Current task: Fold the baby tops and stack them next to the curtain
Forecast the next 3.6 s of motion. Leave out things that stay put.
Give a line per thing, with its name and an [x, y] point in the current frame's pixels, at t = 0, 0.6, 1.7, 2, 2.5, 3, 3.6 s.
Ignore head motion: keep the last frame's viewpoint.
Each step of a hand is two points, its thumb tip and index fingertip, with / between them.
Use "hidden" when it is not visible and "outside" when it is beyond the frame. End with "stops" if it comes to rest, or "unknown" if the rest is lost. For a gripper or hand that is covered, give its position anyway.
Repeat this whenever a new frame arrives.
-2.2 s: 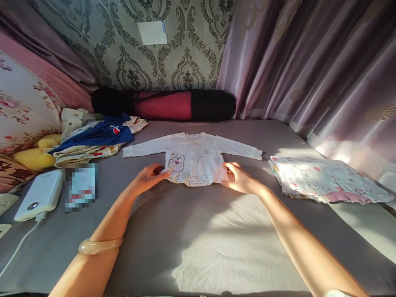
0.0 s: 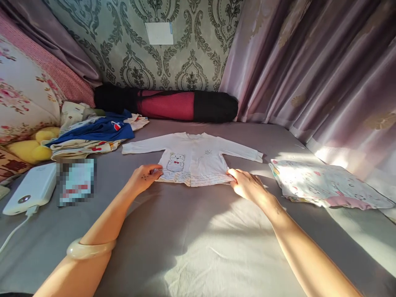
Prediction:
left hand: [163, 172]/[162, 169] [179, 178]/[183, 176] [182, 185]/[187, 178] [182, 184]/[187, 178] [187, 178]/[186, 182] [191, 181]/[191, 183] [159, 166]/[156, 165]
right hand: [236, 182]/[227, 177] [207, 167]/[203, 161] [200, 187]/[194, 174] [198, 199]/[191, 191] [197, 182]/[196, 183] [200, 170]/[199, 173] [193, 169]/[192, 174]

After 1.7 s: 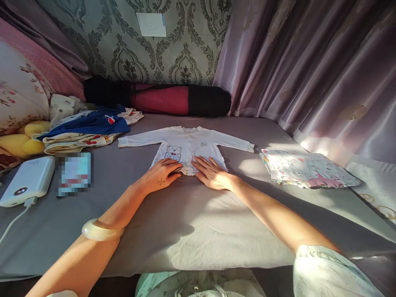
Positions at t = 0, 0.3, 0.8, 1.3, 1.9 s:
left hand: [180, 173]/[184, 167] [180, 172]/[185, 167] [184, 167]/[183, 171] [189, 169]/[188, 172] [156, 157]/[153, 157]
right hand: [197, 175]/[191, 164] [195, 185]/[189, 179] [194, 170]/[192, 171] [196, 159]/[195, 162] [190, 158]/[189, 164]

